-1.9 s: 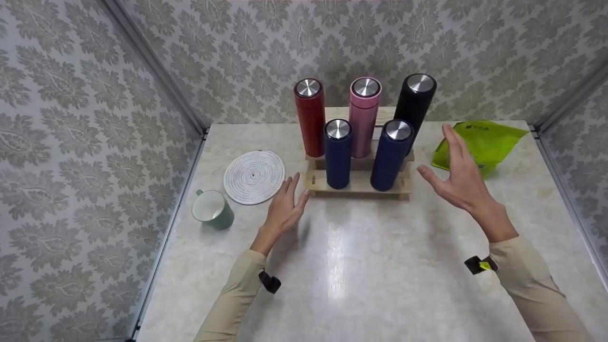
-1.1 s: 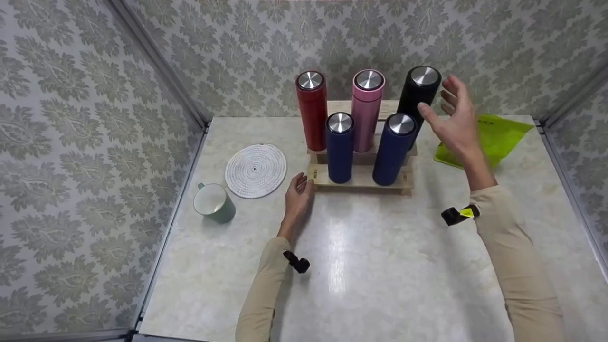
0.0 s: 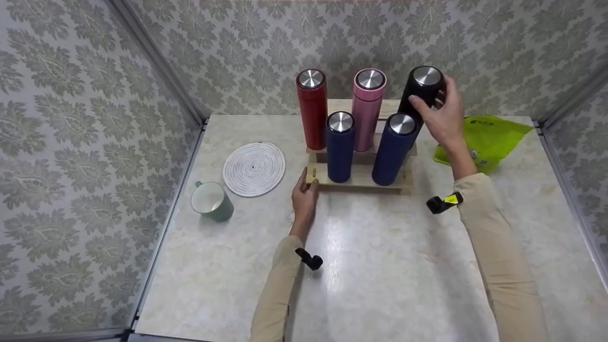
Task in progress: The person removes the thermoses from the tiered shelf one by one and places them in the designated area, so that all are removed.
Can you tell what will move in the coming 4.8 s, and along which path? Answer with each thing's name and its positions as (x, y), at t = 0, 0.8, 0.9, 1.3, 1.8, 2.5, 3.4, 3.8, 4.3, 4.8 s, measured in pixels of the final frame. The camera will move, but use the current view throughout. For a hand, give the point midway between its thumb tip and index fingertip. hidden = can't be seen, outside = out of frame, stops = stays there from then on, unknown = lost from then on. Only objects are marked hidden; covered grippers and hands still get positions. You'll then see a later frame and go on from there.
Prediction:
black thermos: (417, 101) (443, 119) (445, 120) (466, 133) (486, 153) (504, 171) (505, 174) (513, 171) stops
right hand: (417, 84) (450, 91) (454, 92) (477, 105) (501, 125) (520, 147) (529, 141) (532, 122) (497, 96) (437, 70)

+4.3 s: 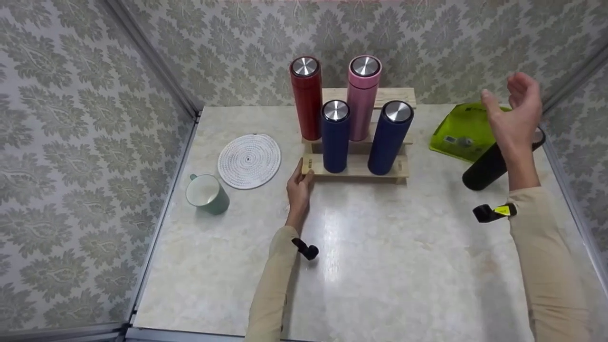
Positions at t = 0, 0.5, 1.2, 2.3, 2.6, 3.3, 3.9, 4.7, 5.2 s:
pink thermos: (362, 98) (362, 98) (362, 98) (385, 94) (404, 90) (438, 99) (462, 122) (469, 160) (469, 169)
right hand: (492, 81) (433, 55) (368, 67) (386, 70) (405, 64) (446, 66) (470, 91) (477, 136) (481, 147)

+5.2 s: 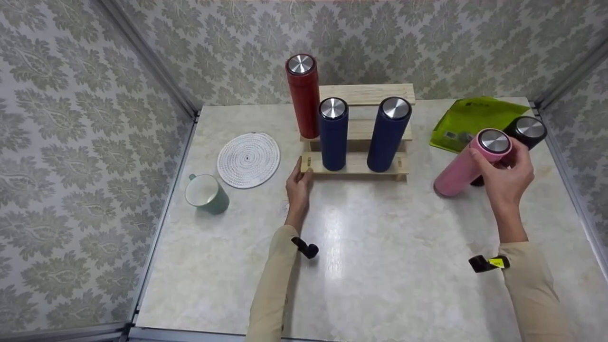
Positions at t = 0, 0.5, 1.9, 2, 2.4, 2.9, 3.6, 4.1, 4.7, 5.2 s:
pink thermos: (467, 166) (460, 159) (446, 160) stops
right hand: (480, 142) (474, 136) (481, 120) (480, 112) (462, 80) (415, 56) (350, 50) (311, 59) (296, 69) (303, 66)

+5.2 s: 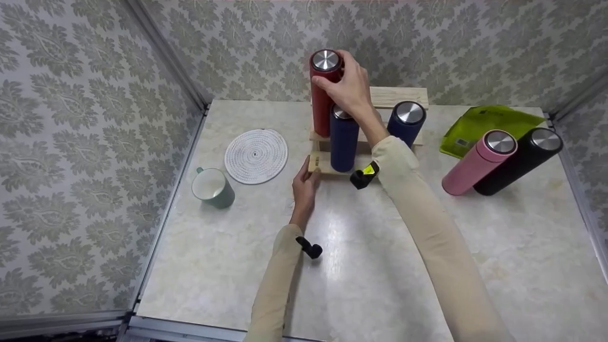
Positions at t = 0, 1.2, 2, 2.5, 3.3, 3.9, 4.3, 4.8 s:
red thermos: (323, 95) (388, 87) (445, 87) (464, 112) (451, 152) (443, 164) (444, 165) (449, 167)
right hand: (318, 65) (390, 53) (451, 50) (471, 77) (455, 122) (447, 140) (450, 141) (452, 126)

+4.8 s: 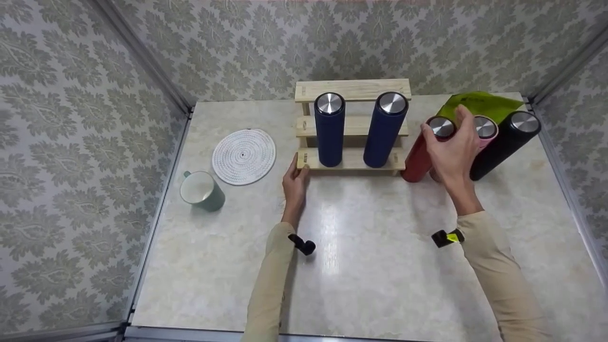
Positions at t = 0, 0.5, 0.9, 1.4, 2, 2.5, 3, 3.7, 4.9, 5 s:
navy blue thermos: (385, 131) (385, 131) (383, 132) (383, 132) (389, 137) (397, 150) (410, 167) (445, 179) (506, 177) (507, 177)
right hand: (434, 114) (405, 102) (384, 105) (382, 107) (392, 113) (399, 127) (414, 145) (452, 158) (523, 154) (524, 155)

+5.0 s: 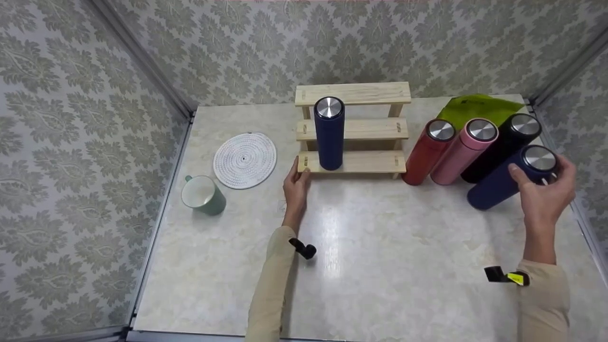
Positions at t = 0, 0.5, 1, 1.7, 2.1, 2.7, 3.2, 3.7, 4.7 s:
navy blue thermos: (330, 134) (330, 134) (330, 134) (330, 134) (330, 134) (330, 134) (330, 134) (330, 134) (351, 144)
right hand: (525, 157) (526, 159) (533, 140) (480, 121) (438, 112) (368, 111) (335, 113) (322, 113) (347, 126)

